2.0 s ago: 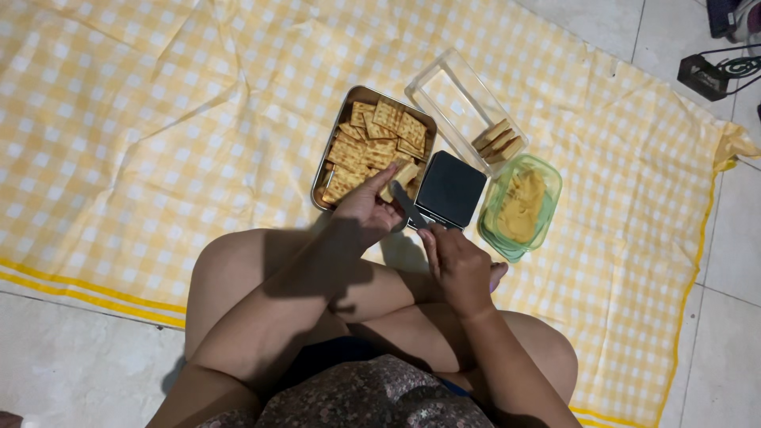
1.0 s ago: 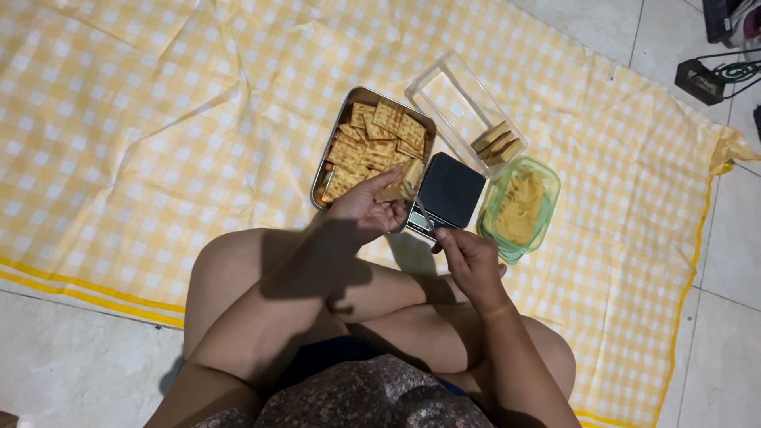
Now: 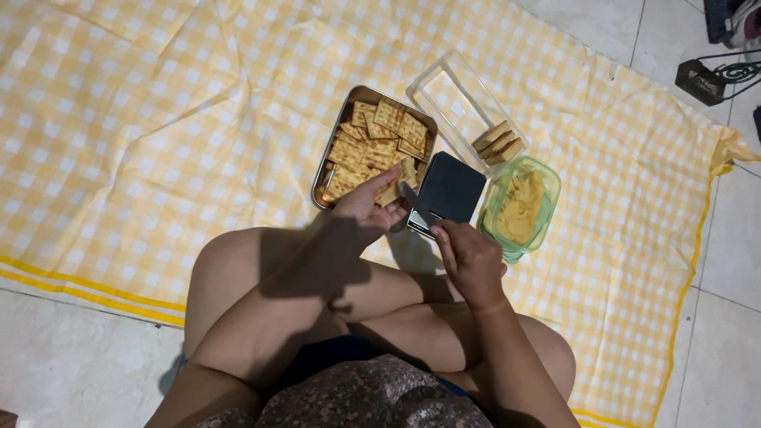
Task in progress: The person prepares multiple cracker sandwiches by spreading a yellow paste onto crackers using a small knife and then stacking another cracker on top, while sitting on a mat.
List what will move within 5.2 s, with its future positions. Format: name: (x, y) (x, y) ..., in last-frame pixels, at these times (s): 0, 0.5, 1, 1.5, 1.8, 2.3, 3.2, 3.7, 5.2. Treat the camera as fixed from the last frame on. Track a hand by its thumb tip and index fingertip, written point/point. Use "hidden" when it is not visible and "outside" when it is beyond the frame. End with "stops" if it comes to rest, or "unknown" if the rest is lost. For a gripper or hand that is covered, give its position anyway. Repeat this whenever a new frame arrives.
small spreading knife with purple handle: (435, 225) (412, 236) (443, 223) (444, 225) (451, 226) (443, 225) (458, 228) (457, 220) (468, 206)
cracker sandwich with yellow filling: (396, 182) (396, 179) (408, 179) (406, 174) (406, 177) (407, 176) (409, 176) (416, 186) (417, 172)
left hand: (400, 169)/(399, 183) (401, 164)/(399, 179) (407, 167)/(410, 177) (402, 165)/(405, 175) (402, 167)/(402, 177) (404, 167)/(407, 175) (405, 165)/(408, 177) (408, 176)/(412, 182) (414, 161)/(414, 173)
right hand: (434, 230)/(436, 226) (414, 238)/(410, 241) (449, 227)/(435, 230) (443, 230)/(441, 222) (455, 229)/(445, 236) (442, 231)/(442, 225) (457, 231)/(455, 226) (464, 221)/(446, 254) (474, 200)/(462, 221)

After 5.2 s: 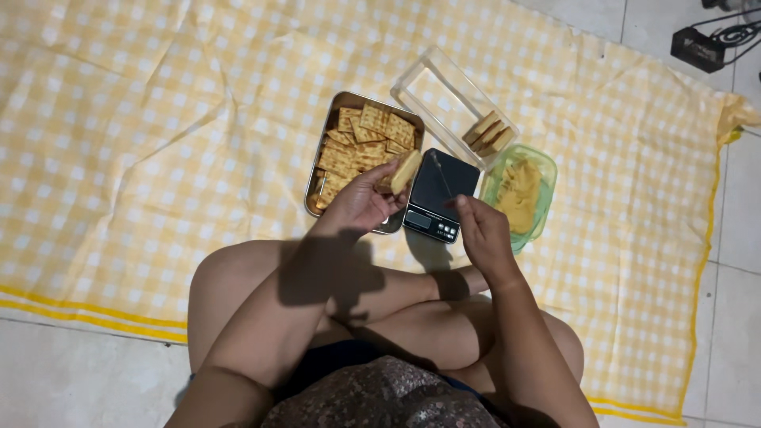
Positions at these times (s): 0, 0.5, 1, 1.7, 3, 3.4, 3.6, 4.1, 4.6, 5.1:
small spreading knife with purple handle: (454, 200) (444, 195) (435, 201) (417, 216) (434, 204) (428, 206) (423, 210) (410, 218) (432, 209) (437, 216)
left hand: (397, 161)/(400, 172) (399, 158)/(399, 169) (396, 162)/(395, 172) (386, 165)/(389, 170) (390, 165)/(393, 178) (389, 166)/(388, 186) (389, 165)/(385, 185) (386, 166)/(384, 181) (393, 164)/(386, 177) (391, 162)/(383, 174)
right hand: (459, 193)/(451, 216) (446, 195)/(441, 213) (436, 204)/(440, 222) (423, 223)/(426, 229) (434, 207)/(437, 202) (428, 212)/(431, 210) (423, 216)/(426, 214) (413, 225)/(415, 224) (435, 206)/(433, 241) (441, 209)/(430, 243)

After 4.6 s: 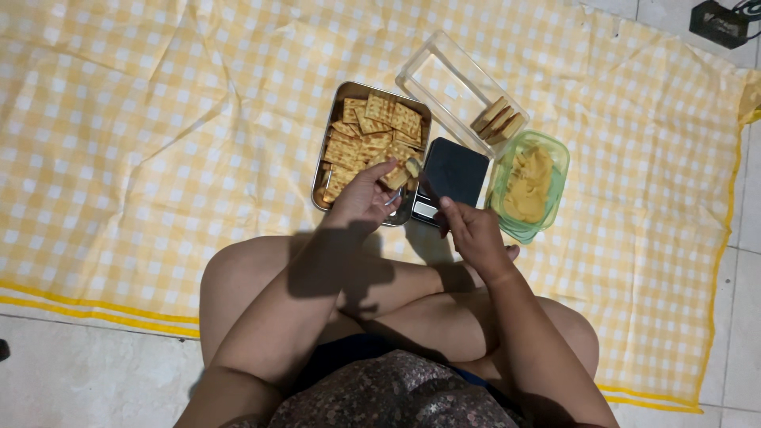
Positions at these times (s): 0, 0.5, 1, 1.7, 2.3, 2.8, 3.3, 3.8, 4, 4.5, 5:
small spreading knife with purple handle: (440, 202) (444, 210) (453, 200) (551, 197) (544, 204) (546, 203) (534, 211) (551, 208) (534, 213) (559, 224) (558, 228)
right hand: (442, 199)/(442, 235) (449, 202)/(438, 237) (461, 196)/(441, 225) (550, 198)/(550, 194) (541, 207)/(555, 195) (544, 210)/(546, 200) (523, 217)/(527, 204) (552, 210)/(552, 203) (524, 215)/(524, 215) (562, 233)/(559, 220) (561, 230)/(553, 226)

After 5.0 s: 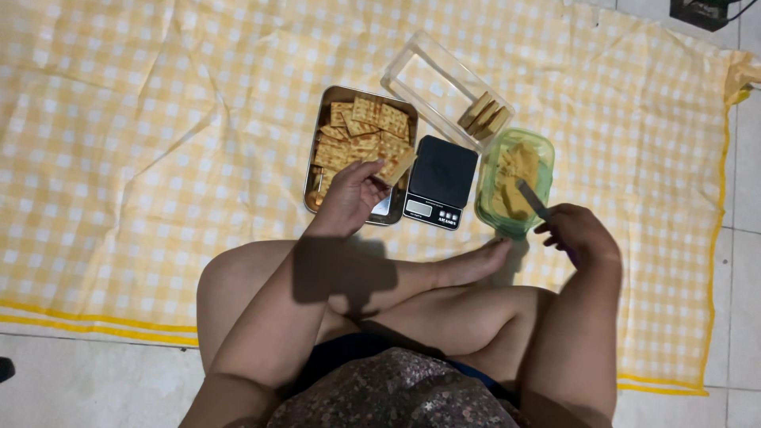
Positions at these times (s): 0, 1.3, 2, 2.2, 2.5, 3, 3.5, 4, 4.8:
small spreading knife with purple handle: (547, 218) (447, 194) (438, 200) (452, 196) (443, 194) (438, 193) (440, 196) (449, 196) (435, 202)
cracker sandwich with yellow filling: (394, 163) (392, 154) (396, 156) (388, 148) (389, 153) stops
left hand: (385, 160)/(373, 165) (384, 155)/(387, 164) (385, 159)/(393, 168) (377, 151)/(386, 159) stops
right hand: (550, 219)/(543, 217) (445, 199)/(443, 185) (443, 191)/(436, 214) (456, 189)/(447, 209) (444, 199)/(438, 186) (439, 199)/(431, 190) (441, 202)/(435, 189) (443, 204)/(442, 188) (431, 210)/(426, 198)

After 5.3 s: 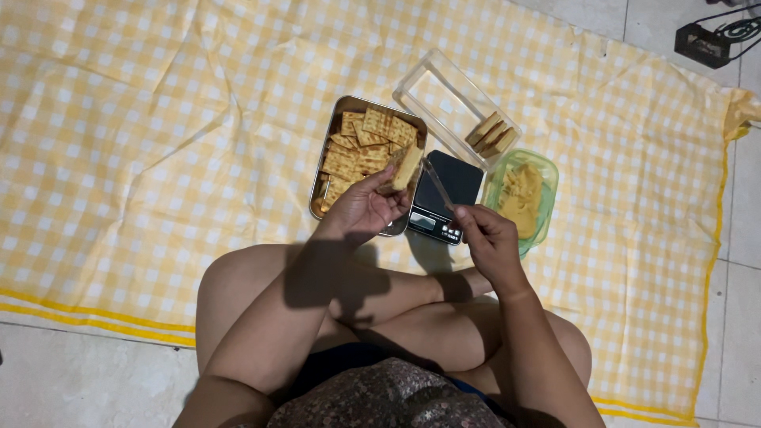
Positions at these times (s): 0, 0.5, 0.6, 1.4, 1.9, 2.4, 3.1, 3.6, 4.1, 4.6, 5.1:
small spreading knife with purple handle: (454, 209) (451, 220) (452, 219) (444, 211) (433, 216) (411, 232) (431, 218) (440, 212) (435, 217) (438, 213) (430, 210)
cracker sandwich with yellow filling: (404, 168) (394, 171) (393, 173) (397, 178) (393, 178) (386, 175) (389, 176) (392, 173) (388, 181) stops
left hand: (393, 169)/(399, 177) (390, 168)/(397, 173) (390, 167)/(398, 172) (393, 164)/(393, 179) (387, 163)/(391, 175) (382, 160)/(384, 171) (380, 166)/(388, 175) (382, 169)/(386, 182) (391, 174)/(392, 184) (385, 170)/(386, 179) (384, 168)/(386, 189)
right hand: (458, 210)/(447, 214) (456, 218)/(448, 230) (456, 217)/(449, 231) (446, 210)/(438, 211) (430, 220)/(429, 211) (413, 235)/(407, 228) (425, 222)/(426, 211) (443, 215)/(435, 212) (441, 218)/(432, 222) (436, 217)/(435, 209) (427, 214)/(431, 204)

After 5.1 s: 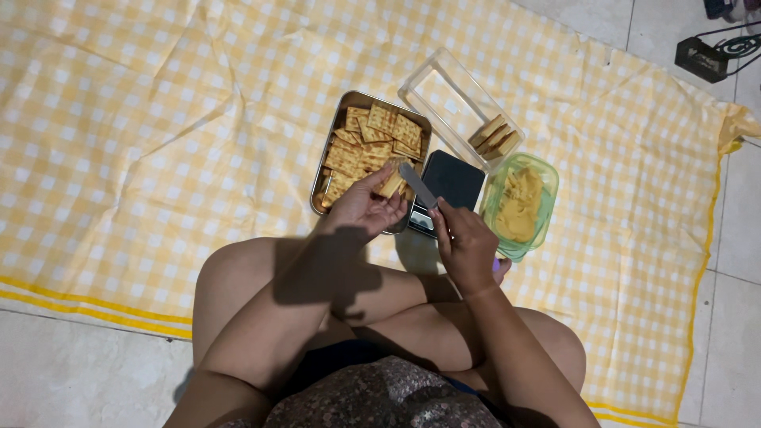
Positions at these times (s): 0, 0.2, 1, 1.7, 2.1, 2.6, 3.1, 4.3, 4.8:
small spreading knife with purple handle: (438, 209) (431, 214) (425, 218) (429, 228) (534, 216) (524, 229) (535, 240) stops
cracker sandwich with yellow filling: (394, 178) (393, 177) (391, 172) (391, 177) (387, 174) (395, 183) (430, 201) (430, 201) (476, 185)
left hand: (390, 164)/(390, 186) (387, 162)/(387, 184) (383, 155)/(382, 179) (392, 164)/(388, 179) (382, 165)/(378, 174) (393, 179)/(382, 183) (434, 210)/(422, 199) (420, 211)/(424, 188) (407, 207)/(390, 214)
right hand: (432, 213)/(436, 203) (426, 215)/(430, 207) (425, 223)/(419, 216) (428, 228)/(425, 244) (537, 216)/(537, 217) (512, 199)/(532, 193) (436, 208)/(435, 201) (437, 214)/(441, 195) (476, 190)/(489, 186)

